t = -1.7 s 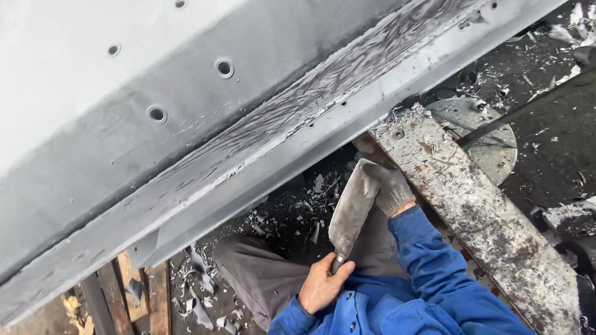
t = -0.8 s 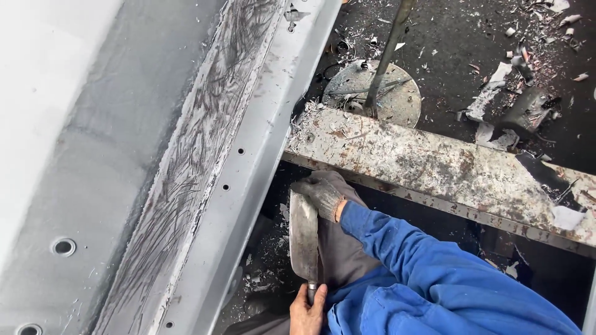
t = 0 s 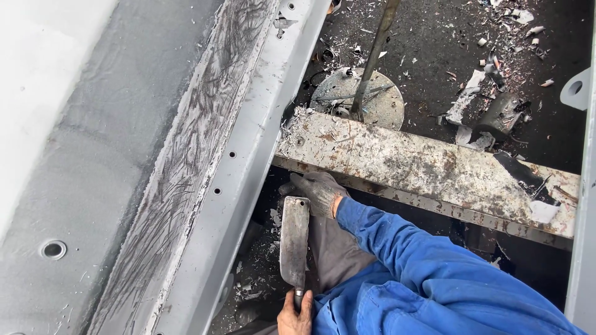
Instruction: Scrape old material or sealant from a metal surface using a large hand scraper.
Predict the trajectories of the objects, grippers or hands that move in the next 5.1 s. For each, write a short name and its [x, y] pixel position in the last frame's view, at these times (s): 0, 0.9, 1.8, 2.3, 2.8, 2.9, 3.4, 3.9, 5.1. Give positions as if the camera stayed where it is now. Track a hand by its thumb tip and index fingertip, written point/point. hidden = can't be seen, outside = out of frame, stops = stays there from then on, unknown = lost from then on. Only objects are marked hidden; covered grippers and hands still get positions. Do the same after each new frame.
large metal cleaver-style scraper: [294, 249] [291, 249] [228, 255] [236, 240] [244, 241] [242, 243] [227, 315] [242, 246] [205, 292]
left hand: [309, 292]/[297, 287] [298, 293]/[291, 289] [282, 301]/[279, 285] [285, 279]/[282, 267] [291, 274]/[284, 265] [291, 275]/[284, 265] [288, 295]/[289, 286] [301, 284]/[292, 274] [275, 318]/[278, 304]
right hand: [298, 188]/[297, 182] [311, 188]/[298, 174] [201, 240]/[200, 225] [206, 225]/[205, 211] [211, 236]/[210, 227] [209, 240]/[207, 231] [185, 332]/[174, 329] [208, 240]/[204, 224] [171, 280]/[168, 273]

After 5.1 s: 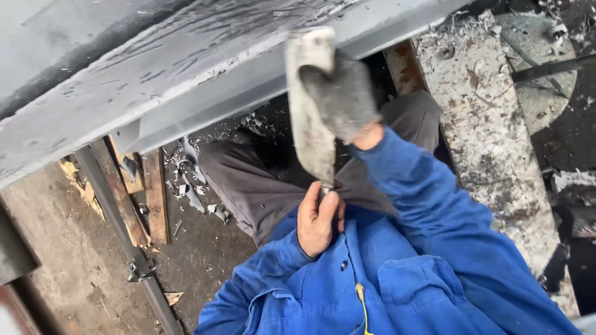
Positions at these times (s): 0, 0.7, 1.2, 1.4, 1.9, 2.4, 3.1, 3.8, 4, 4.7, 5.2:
large metal cleaver-style scraper: [312, 116] [306, 111] [346, 103] [310, 117] [314, 108] [326, 117] [331, 110] [333, 118] [318, 126] [297, 142] [275, 136]
left hand: [334, 197]/[340, 189] [319, 193]/[331, 183] [336, 189]/[351, 179] [323, 196]/[338, 186] [324, 193]/[338, 181] [329, 195]/[341, 184] [337, 197]/[345, 185] [322, 185]/[317, 172] [326, 194]/[322, 182] [308, 196]/[306, 187] [297, 193]/[298, 188]
right hand: [310, 73]/[309, 63] [306, 62]/[304, 50] [351, 50]/[355, 41] [312, 63]/[311, 54] [314, 60]/[317, 46] [327, 63]/[327, 47] [337, 62]/[341, 50] [339, 80]/[346, 76] [314, 85]/[323, 74] [274, 107]/[278, 98] [251, 108]/[255, 98]

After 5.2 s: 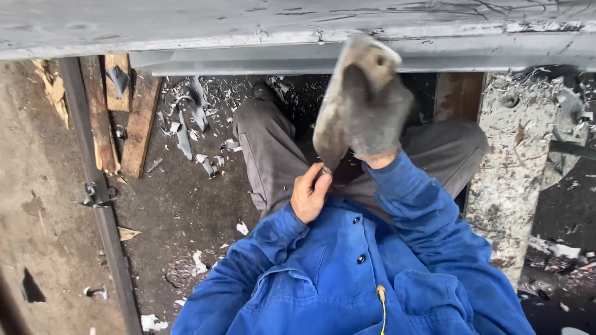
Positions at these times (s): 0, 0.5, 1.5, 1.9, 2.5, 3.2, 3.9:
large metal cleaver-style scraper: [337, 112] [365, 116] [346, 116] [328, 118] [364, 111] [349, 83] [377, 88]
left hand: [329, 176]/[330, 171] [335, 186]/[334, 176] [320, 191]/[325, 183] [309, 186]/[315, 183] [332, 181]/[331, 175] [358, 107]/[354, 98] [361, 113]/[353, 100]
right hand: [341, 74]/[346, 64] [387, 77]/[399, 62] [371, 75]/[381, 55] [344, 73]/[348, 59] [379, 78]/[387, 62] [364, 77]/[364, 62] [396, 81]/[404, 74]

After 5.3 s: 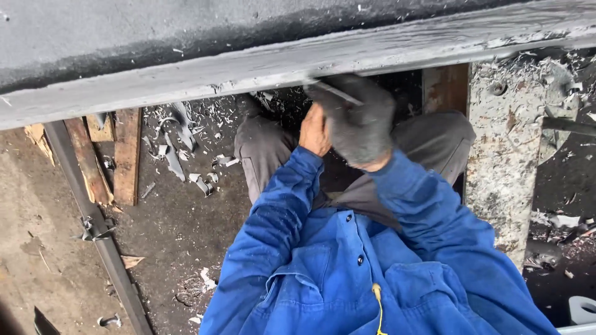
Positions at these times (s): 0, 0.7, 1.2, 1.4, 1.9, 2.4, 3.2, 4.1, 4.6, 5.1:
large metal cleaver-style scraper: [326, 97] [354, 103] [330, 114] [290, 100] [350, 110] [326, 113] [327, 108] [336, 111] [327, 89] [327, 108]
left hand: [341, 115]/[338, 101] [350, 125]/[346, 105] [339, 134]/[335, 115] [331, 134]/[326, 115] [338, 168]/[333, 154] [330, 181]/[325, 167] [335, 180]/[333, 169] [345, 173]/[338, 160] [351, 160]/[344, 148] [351, 171]/[346, 154]
right hand: [338, 91]/[333, 82] [358, 100]/[359, 88] [316, 117]/[305, 110] [288, 110]/[283, 96] [356, 86]/[372, 63] [336, 83]/[335, 74] [332, 98]/[329, 97] [344, 94]/[343, 86] [333, 76]/[334, 68] [336, 64]/[336, 48]

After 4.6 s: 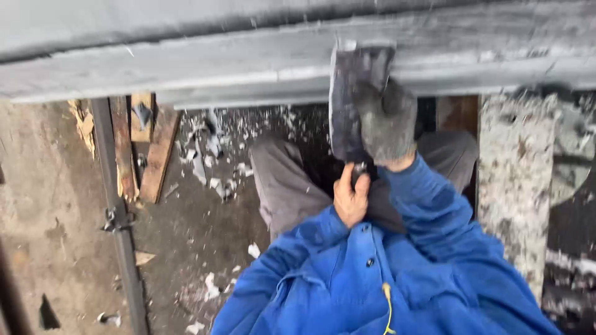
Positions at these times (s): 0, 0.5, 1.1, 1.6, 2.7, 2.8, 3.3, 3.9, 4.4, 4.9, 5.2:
large metal cleaver-style scraper: [350, 110] [349, 126] [358, 114] [356, 86] [357, 109] [352, 108] [376, 83] [361, 94] [364, 117] [364, 121] [359, 123]
left hand: [365, 178]/[359, 166] [365, 186]/[361, 171] [369, 181]/[362, 168] [369, 175]/[362, 162] [375, 182]/[369, 171] [372, 169]/[367, 158] [382, 178]/[371, 160] [380, 179]/[376, 166] [379, 185]/[371, 171] [384, 188]/[378, 185] [385, 187]/[379, 187]
right hand: [359, 97]/[360, 91] [364, 86]/[365, 74] [368, 87]/[368, 82] [367, 89]/[366, 76] [366, 98]/[364, 101] [365, 84]/[364, 80] [390, 85]/[388, 80] [372, 92]/[370, 83] [378, 92]/[374, 93] [376, 95]/[375, 97] [365, 101]/[369, 104]

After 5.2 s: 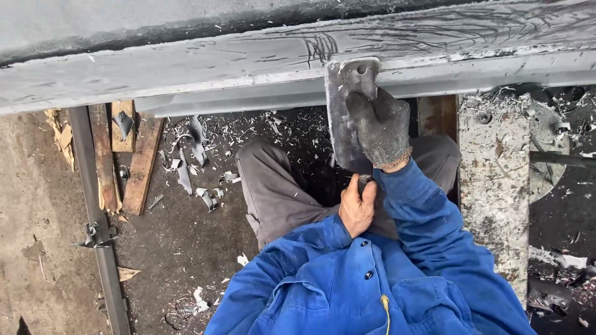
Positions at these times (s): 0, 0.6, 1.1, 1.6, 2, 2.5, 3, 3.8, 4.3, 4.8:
large metal cleaver-style scraper: [346, 119] [346, 121] [358, 119] [353, 110] [355, 117] [366, 107] [396, 107] [368, 104] [305, 73] [285, 99]
left hand: [375, 182]/[369, 184] [374, 186]/[366, 181] [375, 183]/[370, 173] [369, 174]/[363, 167] [377, 175]/[372, 163] [390, 175]/[390, 179] [440, 191]/[436, 187] [451, 166]/[468, 155] [425, 161]/[441, 144] [398, 170]/[405, 151]
right hand: [351, 96]/[355, 99] [352, 100]/[352, 100] [368, 101]/[367, 100] [361, 83]/[361, 84] [368, 89]/[367, 88] [366, 80]/[365, 80] [401, 82]/[405, 77] [338, 47]/[353, 52] [301, 64]/[318, 68] [260, 86]/[266, 78]

